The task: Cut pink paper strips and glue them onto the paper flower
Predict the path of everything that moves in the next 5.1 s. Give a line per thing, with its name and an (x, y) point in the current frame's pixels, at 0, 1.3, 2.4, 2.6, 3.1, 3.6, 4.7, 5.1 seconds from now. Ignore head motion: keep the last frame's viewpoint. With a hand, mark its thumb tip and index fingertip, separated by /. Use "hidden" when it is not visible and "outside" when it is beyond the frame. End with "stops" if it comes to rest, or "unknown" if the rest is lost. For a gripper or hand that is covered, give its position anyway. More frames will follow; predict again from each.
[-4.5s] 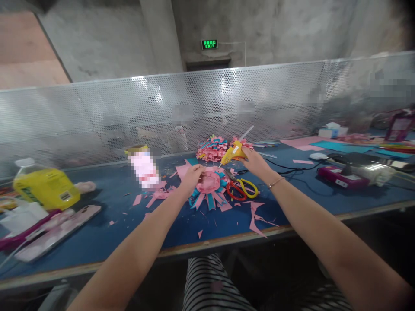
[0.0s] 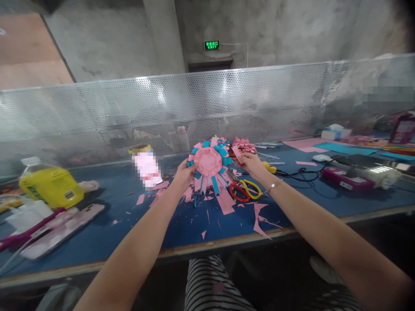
pink and blue paper flower: (208, 162) (212, 163) (214, 159) (212, 165) (210, 168) (210, 168) (205, 172) (210, 174)
right hand: (237, 158)/(240, 160) (233, 170)/(231, 164) (228, 169)/(226, 164) (230, 170)/(224, 168) (227, 174)/(215, 169) (227, 175)/(215, 170) (216, 175)/(210, 175) (214, 181)/(209, 181)

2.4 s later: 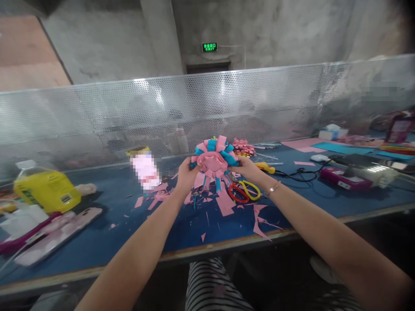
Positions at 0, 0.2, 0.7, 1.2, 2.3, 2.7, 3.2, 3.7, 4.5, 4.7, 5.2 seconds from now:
pink and blue paper flower: (213, 161) (211, 166) (209, 169) (209, 169) (205, 172) (209, 174) (209, 174) (194, 156) (203, 184) stops
right hand: (227, 170)/(224, 165) (229, 171)/(223, 169) (226, 176)/(214, 171) (226, 176)/(214, 172) (215, 177)/(209, 177) (214, 183)/(208, 183) (224, 170)/(221, 174) (236, 168)/(232, 169) (241, 172)/(240, 175) (237, 184)/(243, 184) (238, 188)/(239, 182)

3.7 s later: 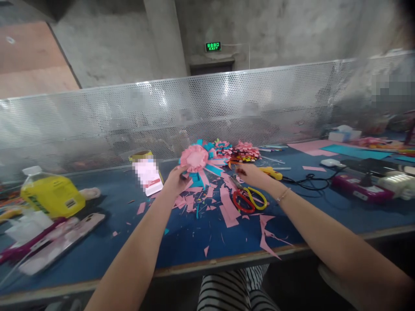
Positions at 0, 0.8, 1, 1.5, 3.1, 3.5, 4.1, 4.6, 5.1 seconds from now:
pink and blue paper flower: (197, 162) (207, 190) stops
red and yellow scissors: (246, 196) (246, 196) (248, 199) (246, 199) (235, 182) (227, 173) (238, 176) (239, 179) (238, 179)
pink paper sheet: hidden (192, 176) (191, 176) (190, 175) (192, 176) (191, 165) (204, 191) (192, 184) (193, 188)
left hand: (190, 167)/(186, 168) (185, 178)/(184, 180) unknown
right hand: (241, 174)/(237, 175) (246, 178)/(246, 181) (242, 191)/(249, 191) (243, 195)/(244, 188) (234, 181)/(235, 175) (229, 178)/(231, 172) (231, 172)/(233, 165) (230, 174)/(229, 169) (228, 176)/(227, 171)

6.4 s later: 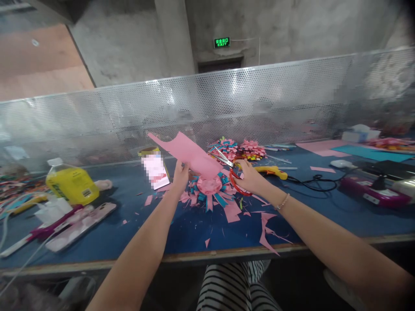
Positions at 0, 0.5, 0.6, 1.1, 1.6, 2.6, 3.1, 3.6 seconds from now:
red and yellow scissors: (233, 169) (236, 163) (237, 161) (242, 162) (244, 170) (240, 170) (239, 171) (244, 172)
pink paper sheet: (192, 155) (200, 160) (199, 159) (204, 169) (205, 184) (206, 188) stops
left hand: (190, 162)/(187, 158) (191, 166)/(192, 161) (189, 163)/(193, 161) (198, 164)/(197, 172) (205, 170)/(201, 179) (209, 174)/(204, 181) stops
right hand: (232, 177)/(233, 164) (236, 173)/(235, 157) (238, 171)/(238, 153) (241, 168)/(240, 159) (238, 172)/(234, 168) (237, 173)/(234, 170) (236, 172)/(234, 171) (238, 172)/(236, 174)

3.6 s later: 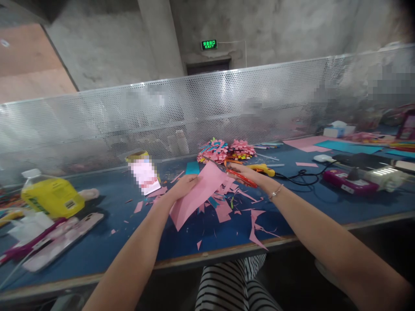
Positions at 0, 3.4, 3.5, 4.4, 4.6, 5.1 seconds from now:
red and yellow scissors: (233, 172) (232, 169) (235, 167) (234, 169) (234, 170) (227, 180)
pink paper sheet: (198, 192) (197, 188) (196, 185) (211, 178) (189, 160) (177, 155)
left hand: (201, 178)/(195, 185) (196, 173)/(195, 181) (191, 170)/(193, 176) (207, 179)/(204, 180) (189, 167)/(188, 167) (182, 165)/(178, 163)

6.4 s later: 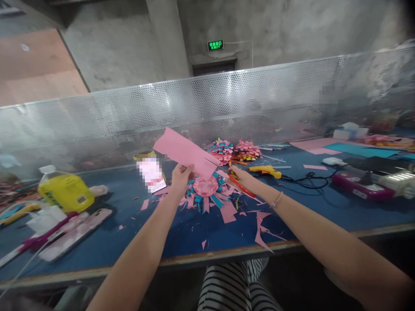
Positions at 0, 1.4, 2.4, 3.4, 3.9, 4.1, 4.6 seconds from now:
pink paper sheet: (187, 153) (194, 159) (194, 156) (195, 151) (195, 153) (194, 152) (201, 156)
left hand: (194, 165)/(191, 164) (194, 165)/(194, 168) (195, 164)/(195, 168) (199, 167)/(197, 171) (200, 165)/(199, 168) (199, 165)/(198, 168) (204, 168)/(203, 170)

